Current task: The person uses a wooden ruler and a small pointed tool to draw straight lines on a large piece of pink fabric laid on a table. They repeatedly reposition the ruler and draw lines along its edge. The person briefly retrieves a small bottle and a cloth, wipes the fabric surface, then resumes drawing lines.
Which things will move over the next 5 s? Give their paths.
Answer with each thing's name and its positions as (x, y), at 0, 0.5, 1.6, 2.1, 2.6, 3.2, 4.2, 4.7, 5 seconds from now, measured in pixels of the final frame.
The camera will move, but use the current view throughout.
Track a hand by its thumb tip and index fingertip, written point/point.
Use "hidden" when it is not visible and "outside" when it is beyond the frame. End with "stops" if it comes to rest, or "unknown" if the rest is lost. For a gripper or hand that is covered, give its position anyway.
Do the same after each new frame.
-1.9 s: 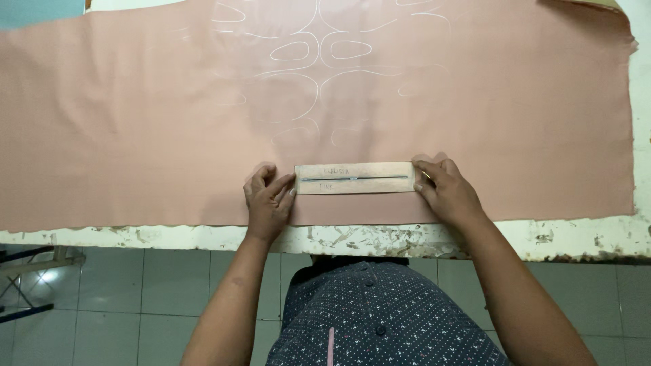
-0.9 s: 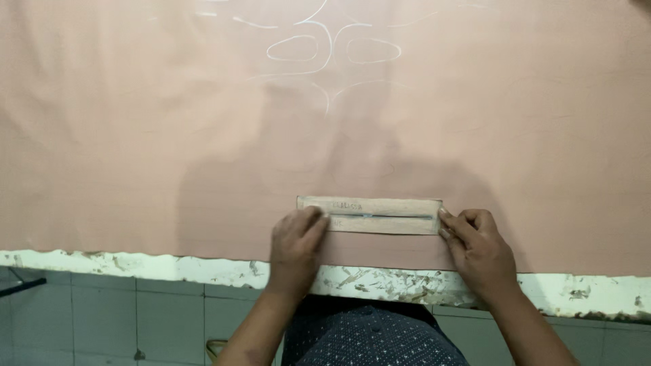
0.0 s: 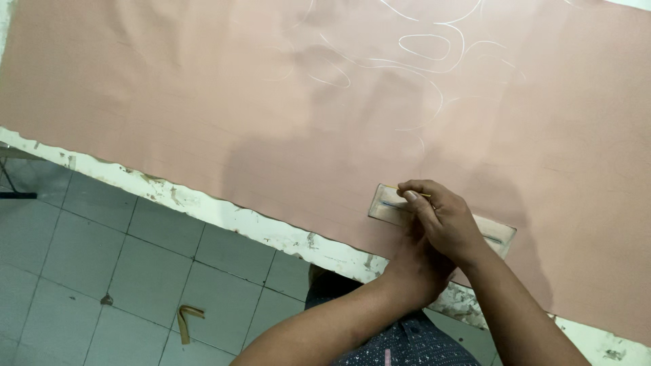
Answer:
flat tan ruler with a centre slot: (440, 220) (440, 218) (441, 228) (442, 230) (443, 232) (441, 229) (432, 230) (453, 241) (463, 247)
thin gold pointed marking tool: (413, 191) (456, 213) (528, 262) (539, 269) (534, 276) (462, 240) (456, 244) (626, 330) outside
left hand: (448, 263)/(459, 242) (445, 272)/(463, 240) (454, 289)/(484, 249) (454, 292)/(484, 251) (458, 285)/(475, 252) (446, 297)/(458, 261) (427, 303)/(437, 261) (453, 269)/(459, 243) (458, 268)/(464, 228)
right hand: (411, 194)/(404, 187) (448, 211)/(450, 208) (539, 270)/(532, 265) (539, 272)/(533, 265) (537, 280)/(529, 271) (454, 241)/(458, 236) (460, 249)/(458, 247) (621, 353)/(622, 338) outside

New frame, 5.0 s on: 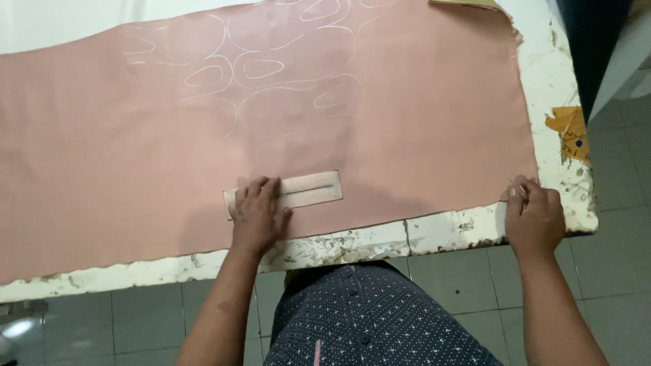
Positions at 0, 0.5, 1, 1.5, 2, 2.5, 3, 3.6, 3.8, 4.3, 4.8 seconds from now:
flat tan ruler with a centre slot: (283, 194) (325, 212) (398, 205) (412, 205) (411, 203) stops
left hand: (289, 212)/(275, 179) (323, 213)/(320, 205) (397, 204)/(402, 191) (352, 228)/(348, 217) (352, 231)/(350, 211) (352, 231)/(350, 212) (354, 232)/(348, 214) (352, 222)/(347, 208) stops
right hand: (511, 188)/(523, 181) (517, 184)/(529, 180) (516, 186)/(530, 179) (479, 206)/(481, 190) (475, 214)/(471, 187) (476, 212)/(471, 188) (471, 211)/(471, 193) (470, 206)/(473, 187) stops

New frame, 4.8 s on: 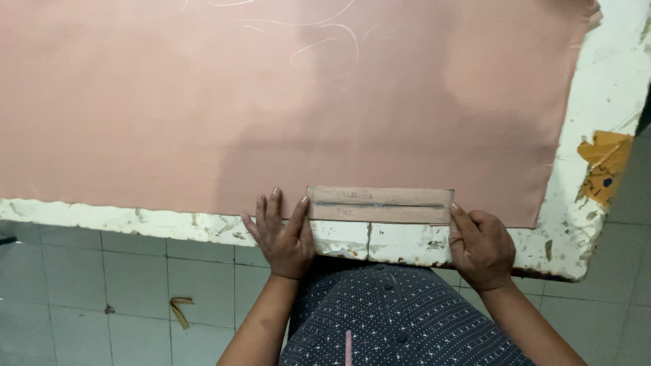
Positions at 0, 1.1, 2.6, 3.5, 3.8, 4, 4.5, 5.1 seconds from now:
flat tan ruler with a centre slot: (379, 205) (380, 201) (383, 200) (372, 215) (374, 216) (376, 220) (480, 130) (475, 147)
left hand: (306, 218)/(307, 199) (308, 217)/(308, 202) (311, 214)/(308, 202) (296, 224)/(289, 208) (275, 243)/(263, 225) (261, 266)/(237, 251) (283, 322)/(258, 318) (291, 266)/(278, 244)
right hand: (450, 223)/(453, 207) (451, 223)/(455, 207) (454, 226)/(454, 209) (451, 230)/(453, 218) (433, 223)/(454, 189) (426, 233)/(439, 190) (529, 154)/(538, 150) (343, 116)/(355, 107)

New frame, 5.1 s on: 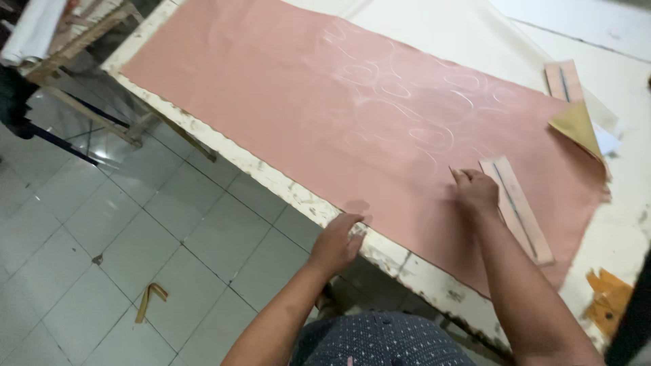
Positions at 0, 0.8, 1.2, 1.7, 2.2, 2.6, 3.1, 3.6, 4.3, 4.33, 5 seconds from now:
thin gold pointed marking tool: (455, 174) hidden hidden hidden hidden hidden hidden hidden hidden hidden (400, 168)
small bottle of red liquid with a white cap: hidden hidden hidden (7, 24) (7, 24) (7, 24) (10, 26) outside outside outside (53, 123)
small white cloth: hidden hidden hidden hidden hidden hidden hidden outside outside outside (50, 137)
left hand: (363, 234)/(361, 219) (271, 182)/(276, 159) (163, 129)/(169, 122) (40, 70)/(34, 67) outside outside (7, 13)/(9, 18) outside outside outside (35, 132)/(39, 134)
right hand: (449, 160)/(452, 164) (324, 158)/(329, 155) (229, 100)/(231, 97) (104, 45)/(103, 39) (94, 27)/(100, 25) (44, 1)/(51, 2) outside outside outside outside (46, 146)/(64, 148)

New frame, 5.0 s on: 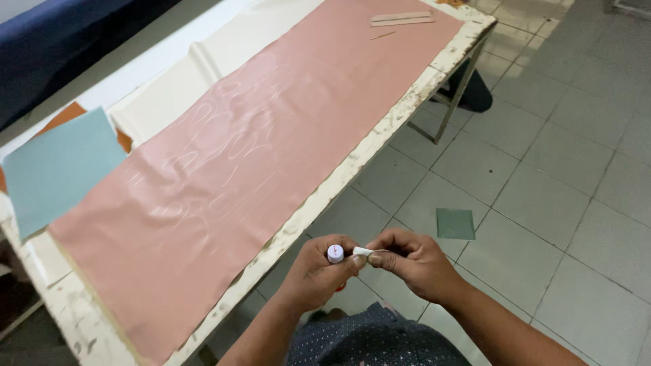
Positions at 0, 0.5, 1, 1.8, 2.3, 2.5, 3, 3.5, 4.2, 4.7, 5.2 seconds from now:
small bottle of red liquid with a white cap: (336, 260) (396, 124) (433, 68) (468, 47) (454, 47) (465, 41) (468, 13) (469, 5) outside outside outside
small white cloth: (363, 252) (418, 118) (451, 64) (485, 41) (471, 32) (475, 17) (464, 17) outside outside outside outside
left hand: (362, 260)/(360, 263) (415, 118)/(411, 123) (452, 59)/(447, 66) (484, 36)/(480, 38) (471, 33)/(468, 39) (478, 29)/(468, 29) (484, 5)/outside outside outside outside outside
right hand: (376, 258)/(370, 251) (415, 125)/(411, 112) (454, 77)/(448, 70) (483, 43)/(480, 40) (477, 35)/(477, 34) (475, 21)/(479, 18) (474, 16)/(467, 19) (474, 1)/outside outside outside outside

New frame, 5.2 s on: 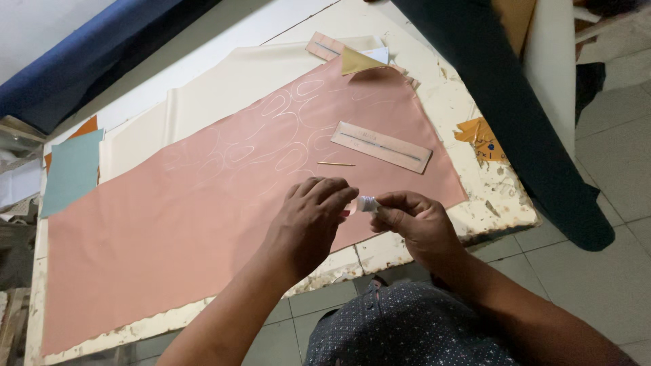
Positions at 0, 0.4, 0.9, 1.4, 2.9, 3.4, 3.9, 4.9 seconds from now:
small bottle of red liquid with a white cap: (353, 206) (357, 201) (358, 201) (353, 199) (356, 199) (358, 219) (313, 227) (309, 211)
small white cloth: (373, 207) (373, 206) (371, 206) (369, 204) (368, 206) (382, 220) (421, 189) (421, 192)
left hand: (346, 211)/(355, 190) (343, 205)/(359, 186) (342, 206)/(360, 189) (340, 202)/(356, 184) (342, 203)/(357, 190) (354, 230)/(354, 205) (323, 229)/(311, 215) (320, 218)/(307, 201)
right hand: (386, 211)/(376, 205) (385, 205)/(374, 201) (382, 205)/(372, 201) (382, 207)/(374, 201) (378, 207)/(370, 201) (389, 218)/(381, 217) (413, 182)/(419, 179) (412, 193)/(414, 193)

